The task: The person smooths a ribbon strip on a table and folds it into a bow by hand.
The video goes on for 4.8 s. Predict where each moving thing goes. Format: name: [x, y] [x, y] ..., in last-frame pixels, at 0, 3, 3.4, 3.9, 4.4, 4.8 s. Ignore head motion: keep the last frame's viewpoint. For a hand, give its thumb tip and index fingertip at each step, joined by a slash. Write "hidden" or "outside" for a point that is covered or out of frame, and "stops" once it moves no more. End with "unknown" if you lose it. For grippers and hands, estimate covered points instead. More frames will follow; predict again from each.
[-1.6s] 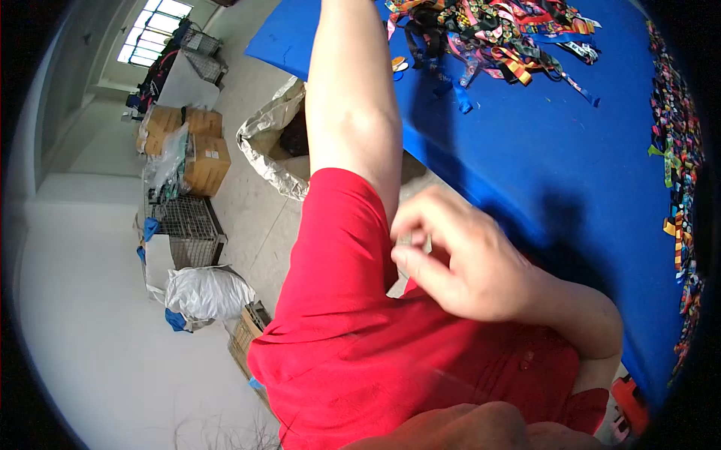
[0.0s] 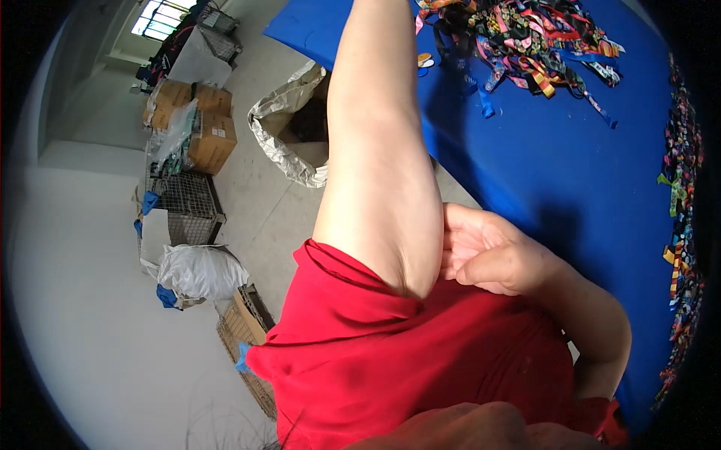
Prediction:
left hand: outside outside/[551, 449] [553, 435]/[546, 435] [549, 388]/[566, 380] [633, 180]/[620, 186] [605, 121]/[602, 115]

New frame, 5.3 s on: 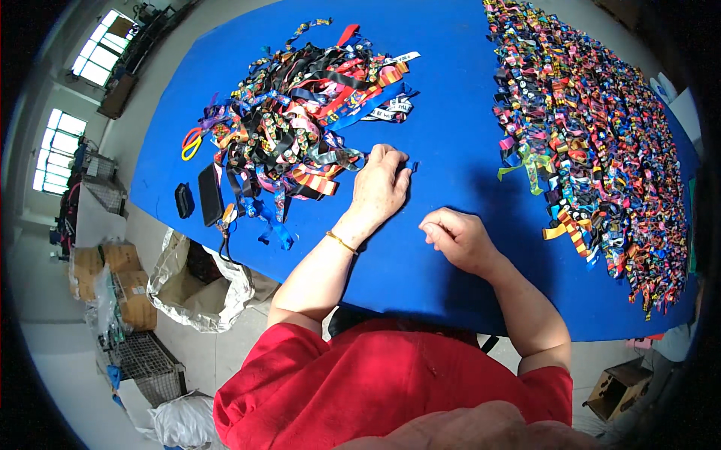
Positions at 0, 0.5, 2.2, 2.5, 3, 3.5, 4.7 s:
white ribbon with black lettering: [385, 114] [385, 114] [385, 114] [385, 114] [405, 103] [399, 71] [475, 244]
left hand: [408, 173]/[404, 159] [408, 174]/[404, 158] [407, 175]/[403, 160] [407, 171]/[404, 155] [399, 115]/[400, 100] [391, 87]/[407, 91] [451, 295]/[478, 287]
right hand: [428, 229]/[428, 230] [429, 228]/[427, 230] [430, 228]/[429, 231] [430, 227]/[427, 230] [429, 225]/[426, 228] [427, 225]/[425, 229] [434, 219]/[430, 207]

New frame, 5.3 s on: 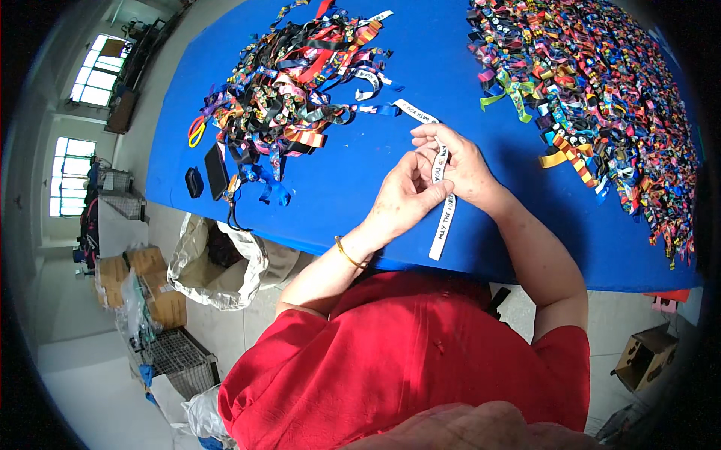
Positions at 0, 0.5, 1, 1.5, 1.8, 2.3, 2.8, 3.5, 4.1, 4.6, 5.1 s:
white ribbon with black lettering: [439, 166] [407, 175] [400, 184] [395, 148] [355, 157] [318, 159] stops
dark green patterned ribbon: hidden hidden hidden hidden hidden hidden [312, 105] [406, 152] [384, 134] [420, 203] [434, 207]
left hand: [448, 186]/[431, 175] [394, 185]/[389, 180] [397, 189]/[392, 178] [320, 166]/[328, 177] [276, 169]/[283, 175] [272, 148]/[256, 140] [341, 118]/[339, 108] [401, 155]/[393, 153] [286, 155]/[286, 163] [319, 189]/[315, 191] [315, 189]/[305, 183]
right hand: [424, 160]/[419, 135] [426, 146]/[427, 147] [412, 186]/[412, 186] [433, 138]/[435, 148] [431, 142]/[437, 151] [429, 145]/[433, 150] [428, 147]/[429, 145] [432, 151]/[429, 139] [487, 119]/[482, 120] [542, 221]/[540, 226] [564, 218]/[574, 226]

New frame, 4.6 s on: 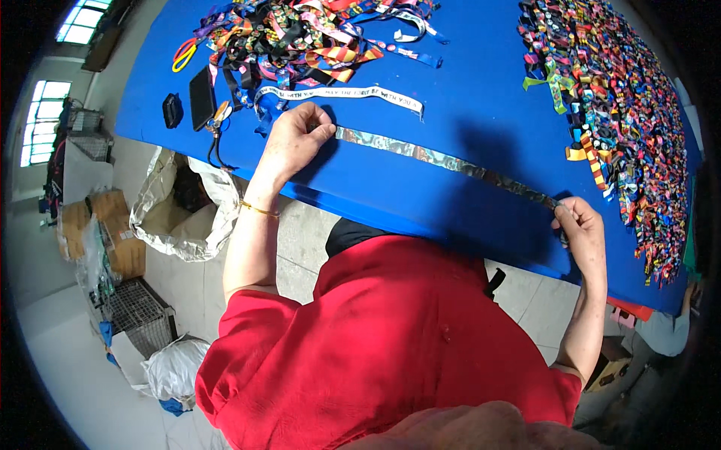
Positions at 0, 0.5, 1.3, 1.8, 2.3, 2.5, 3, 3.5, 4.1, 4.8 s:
dark green patterned ribbon: [451, 162] [464, 170] [459, 169] [459, 168] [455, 166] [448, 165] [456, 169] [436, 167] [429, 170] [436, 166]
left hand: [332, 127]/[327, 129] [328, 126]/[317, 118] [349, 130]/[338, 127] [351, 130]/[339, 128] [425, 195]/[433, 162] [421, 201]/[429, 158] [389, 178]/[383, 134] [386, 205]/[374, 140] [384, 214]/[373, 138] [384, 214]/[374, 136]
right hand: [560, 208]/[557, 212] [575, 211]/[582, 220] [558, 208]/[566, 214] [560, 209]/[568, 214] [479, 213]/[483, 177] [448, 227]/[450, 181] [497, 247]/[523, 192] [533, 253]/[531, 216] [539, 251]/[534, 217] [537, 247]/[533, 211]

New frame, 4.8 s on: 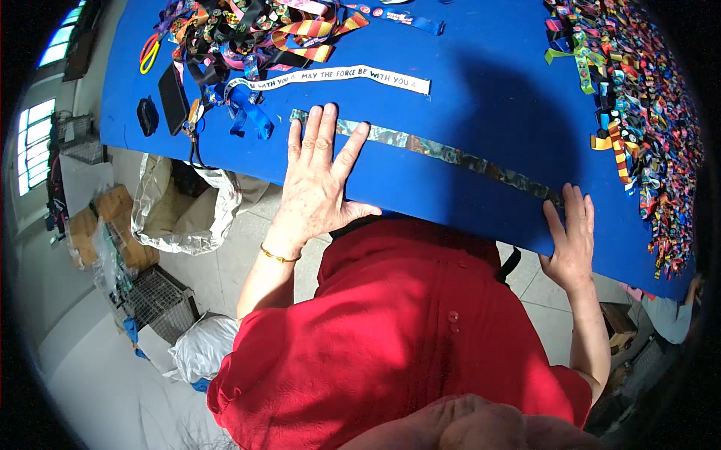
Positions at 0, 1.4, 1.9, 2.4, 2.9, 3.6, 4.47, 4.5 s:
dark green patterned ribbon: [442, 152] [454, 155] [456, 155] [417, 143] [415, 143] [455, 111] [513, 54] [514, 53]
left hand: [383, 211]/[365, 124] [382, 211]/[363, 124] [385, 210]/[366, 123] [361, 166]/[353, 126] [383, 148]/[391, 128] [442, 95]/[443, 99] [496, 47]/[498, 49] [498, 48]/[500, 50]
right hand: [551, 238]/[549, 202] [514, 249]/[530, 188] [426, 170]/[430, 131] [424, 152]/[422, 135] [422, 149]/[421, 138] [464, 118]/[443, 122] [529, 72]/[498, 35] [529, 72]/[499, 34]

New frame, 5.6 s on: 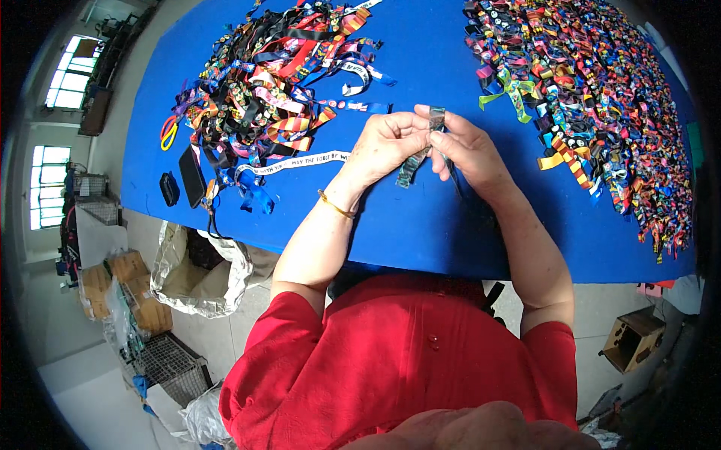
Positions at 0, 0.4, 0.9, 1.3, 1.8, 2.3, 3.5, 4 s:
dark green patterned ribbon: [436, 126] [433, 128] [429, 128] [406, 116] [394, 147] [397, 116] [400, 156] [409, 114]
left hand: [433, 134]/[443, 135] [422, 137]/[436, 140] [428, 131]/[430, 142] [392, 102]/[396, 108] [382, 94]/[390, 99] [370, 92]/[376, 96] [403, 101]/[406, 106] [404, 104]/[408, 113]
right hand: [433, 135]/[418, 113] [428, 139]/[416, 116] [425, 144]/[414, 114] [433, 138]/[426, 107] [432, 136]/[421, 113] [417, 150]/[410, 126] [447, 128]/[439, 135] [463, 136]/[439, 131]

